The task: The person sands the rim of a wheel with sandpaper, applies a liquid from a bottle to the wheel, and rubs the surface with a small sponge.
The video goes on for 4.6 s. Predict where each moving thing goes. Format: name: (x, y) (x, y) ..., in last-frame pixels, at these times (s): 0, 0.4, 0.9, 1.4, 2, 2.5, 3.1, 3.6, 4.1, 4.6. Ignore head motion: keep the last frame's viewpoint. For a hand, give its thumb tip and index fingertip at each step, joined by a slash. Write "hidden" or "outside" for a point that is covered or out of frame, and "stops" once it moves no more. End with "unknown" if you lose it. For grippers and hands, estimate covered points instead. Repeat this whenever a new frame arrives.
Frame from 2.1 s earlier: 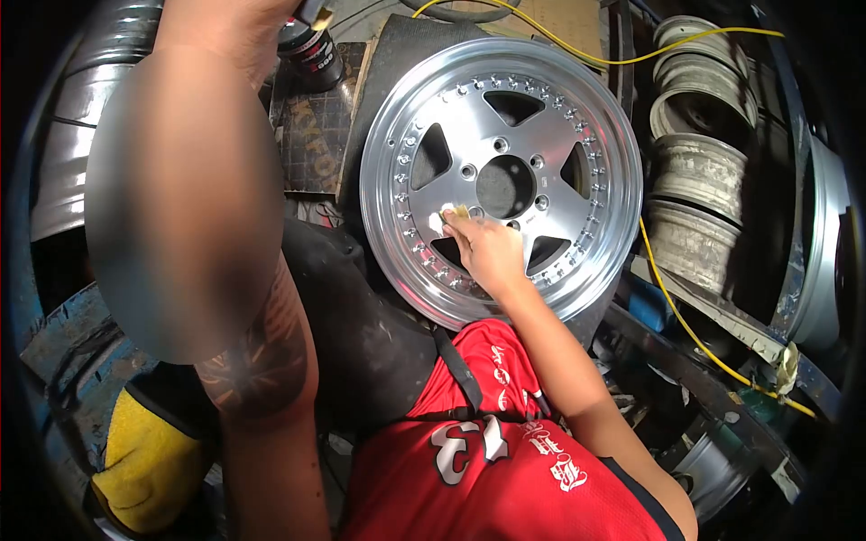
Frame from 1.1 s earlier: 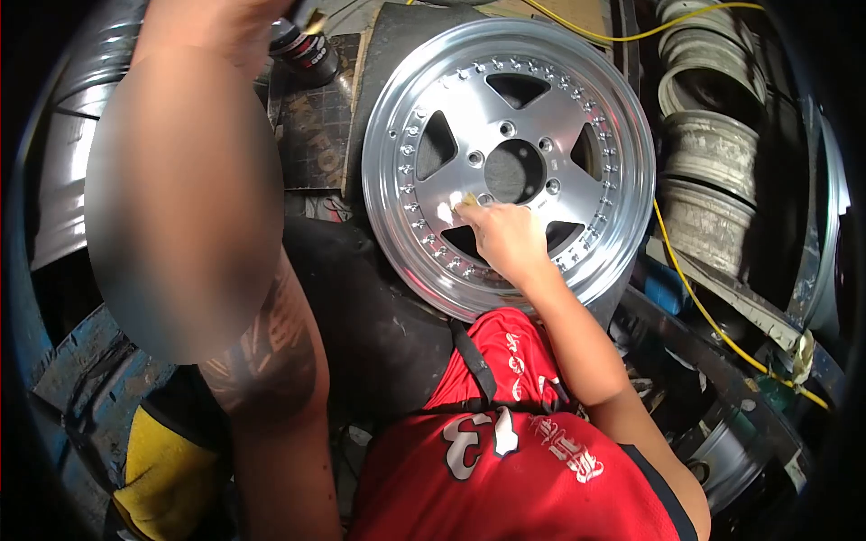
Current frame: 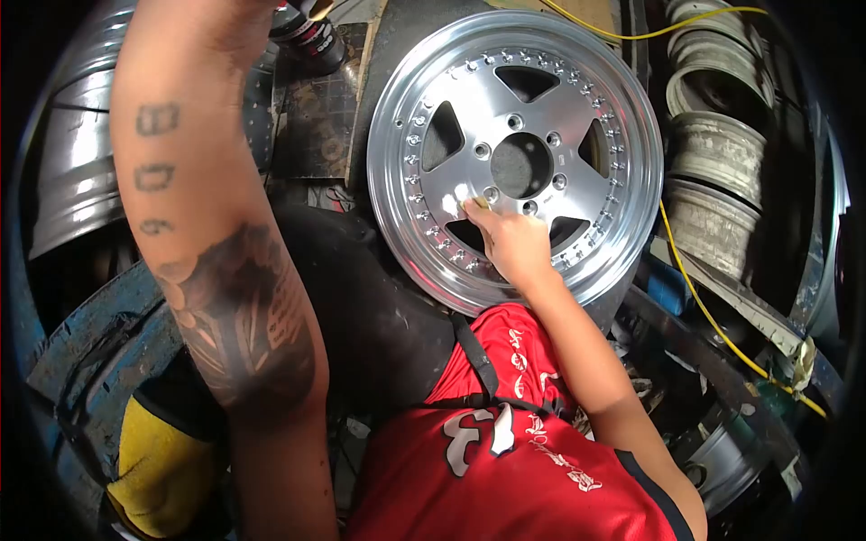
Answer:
small folded yellow and grey sandpaper: (479, 203) (490, 182) (503, 208) (478, 192) (470, 202) (504, 189) (488, 208) (499, 217) (500, 216) (535, 228)
right hand: (477, 214)/(468, 204) (478, 207)/(476, 184) (500, 212)/(490, 203) (487, 222)/(479, 200) (490, 228)/(467, 199) (506, 220)/(493, 196) (500, 224)/(485, 205) (505, 229)/(494, 215) (504, 233)/(503, 233) (521, 231)/(515, 222)

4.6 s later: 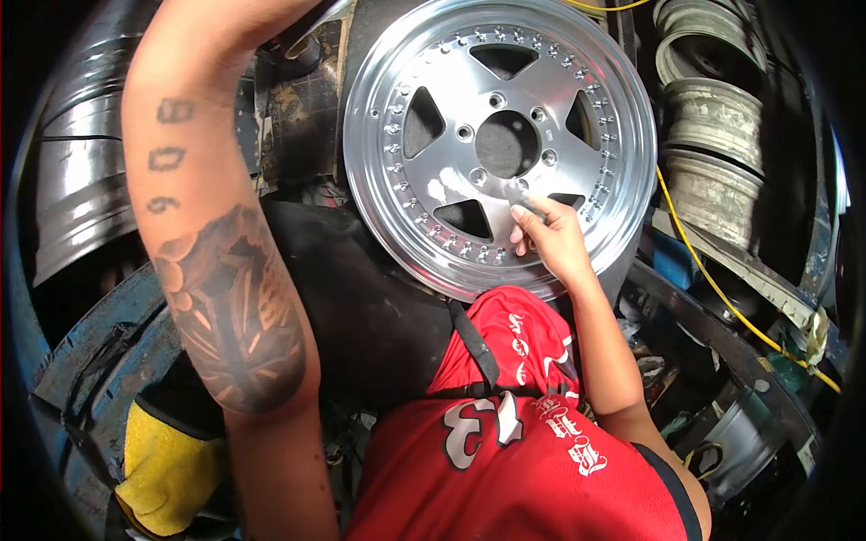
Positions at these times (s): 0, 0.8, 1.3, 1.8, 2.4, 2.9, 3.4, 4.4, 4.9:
small folded yellow and grey sandpaper: (525, 207) (491, 193) (482, 199) (484, 192) (484, 195) (491, 196) (491, 198) (611, 180) (625, 196)
left hand: outside outside outside outside outside outside outside (547, 275)/(566, 250) (633, 471)/(640, 456)
right hand: (510, 211)/(504, 202) (493, 211)/(487, 194) (500, 218)/(483, 202) (500, 215)/(482, 198) (500, 217)/(484, 200) (501, 214)/(485, 196) (499, 212)/(485, 201) (602, 201)/(597, 181) (618, 211)/(619, 195)

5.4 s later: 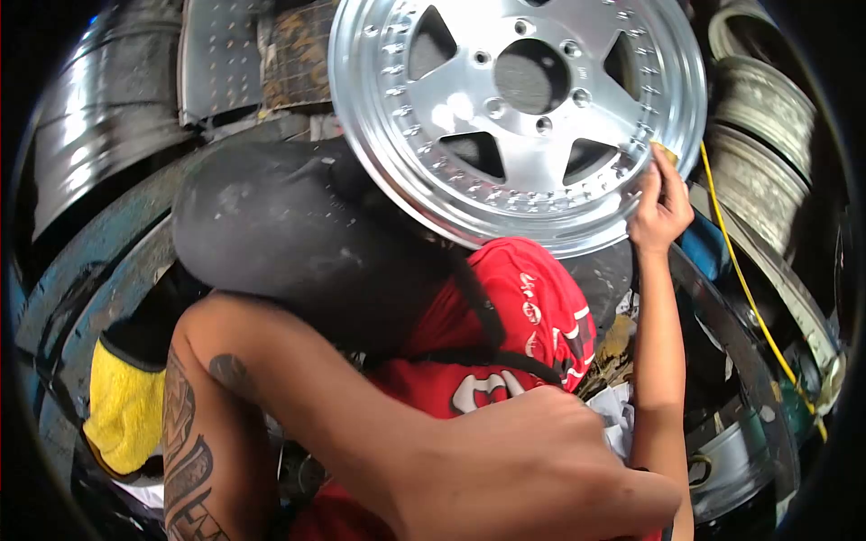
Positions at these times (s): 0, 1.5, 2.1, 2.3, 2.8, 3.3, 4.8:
small folded yellow and grey sandpaper: (666, 157) (579, 197) (579, 195) (578, 196) (575, 190) (574, 189) (565, 195)
left hand: outside outside outside/(525, 530) outside outside outside (562, 384)/(551, 368)
right hand: (649, 168)/(652, 148) (570, 195)/(578, 195) (567, 198)/(582, 202) (565, 198)/(579, 201) (561, 198)/(574, 192) (562, 193)/(574, 191) (551, 194)/(548, 193)

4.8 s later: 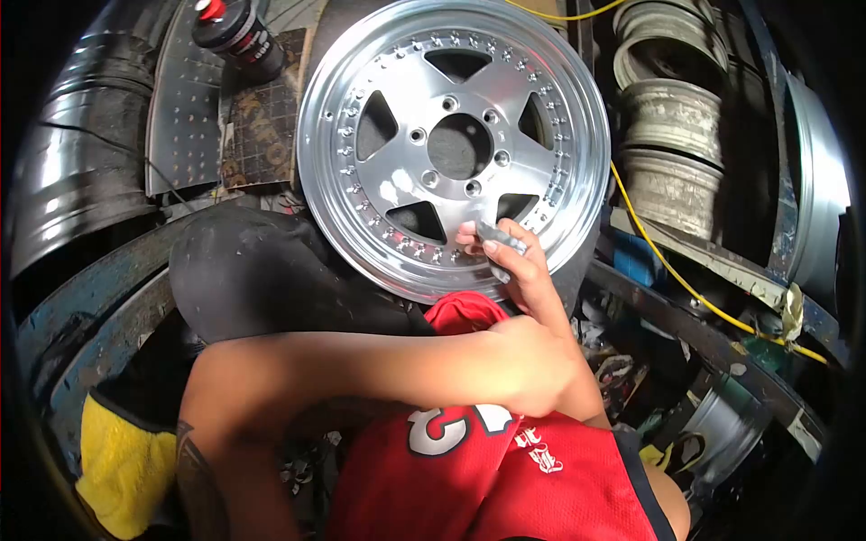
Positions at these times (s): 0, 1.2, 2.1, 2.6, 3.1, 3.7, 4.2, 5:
small folded yellow and grey sandpaper: (499, 242) (439, 194) (463, 214) (443, 194) (438, 198) (441, 187) (459, 205) (439, 199)
left hand: (531, 396)/(517, 386) (528, 410)/(516, 408) (533, 414)/(523, 411) stops
right hand: (487, 243)/(484, 243) (443, 215)/(436, 204) (454, 208)/(447, 216) (441, 216)/(438, 201) (448, 211)/(434, 200) (445, 205)/(436, 190) (452, 209)/(444, 195) (442, 214)/(441, 207)

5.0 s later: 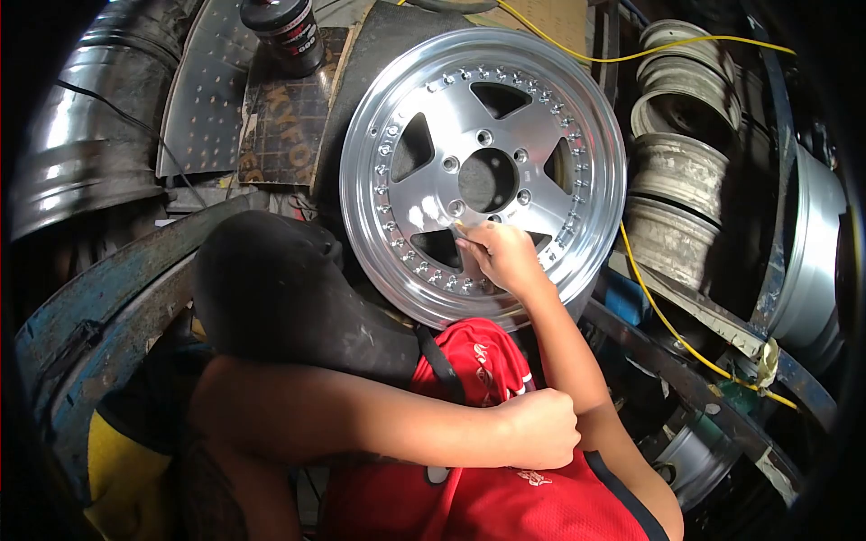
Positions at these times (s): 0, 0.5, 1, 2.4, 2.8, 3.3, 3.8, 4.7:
small folded yellow and grey sandpaper: (464, 230) (462, 226) (464, 226) (454, 212) (447, 227) (462, 253) (465, 241) (446, 224)
right hand: (465, 245)/(465, 238) (472, 240)/(476, 239) (476, 242)/(457, 228) (469, 238)/(450, 221) (458, 239)/(442, 222) (458, 255)/(454, 254) (459, 247)/(462, 236) (456, 238)/(444, 221)

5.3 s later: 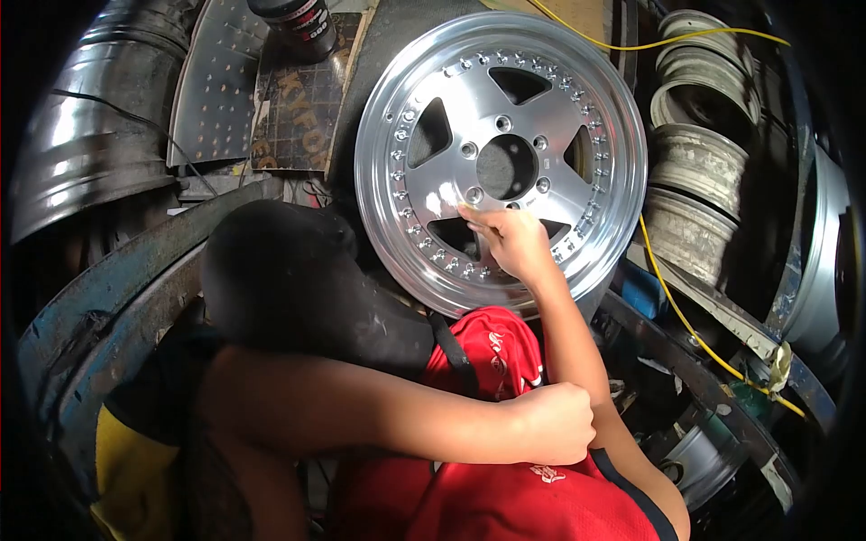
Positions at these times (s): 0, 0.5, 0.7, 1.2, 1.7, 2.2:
small folded yellow and grey sandpaper: (464, 208) (457, 197) (462, 208) (457, 217) (461, 198) (457, 187)
right hand: (477, 225)/(465, 211) (475, 220)/(461, 197) (482, 226)/(456, 199) (477, 236)/(459, 200) (482, 225)/(455, 198) (478, 215)/(453, 187)

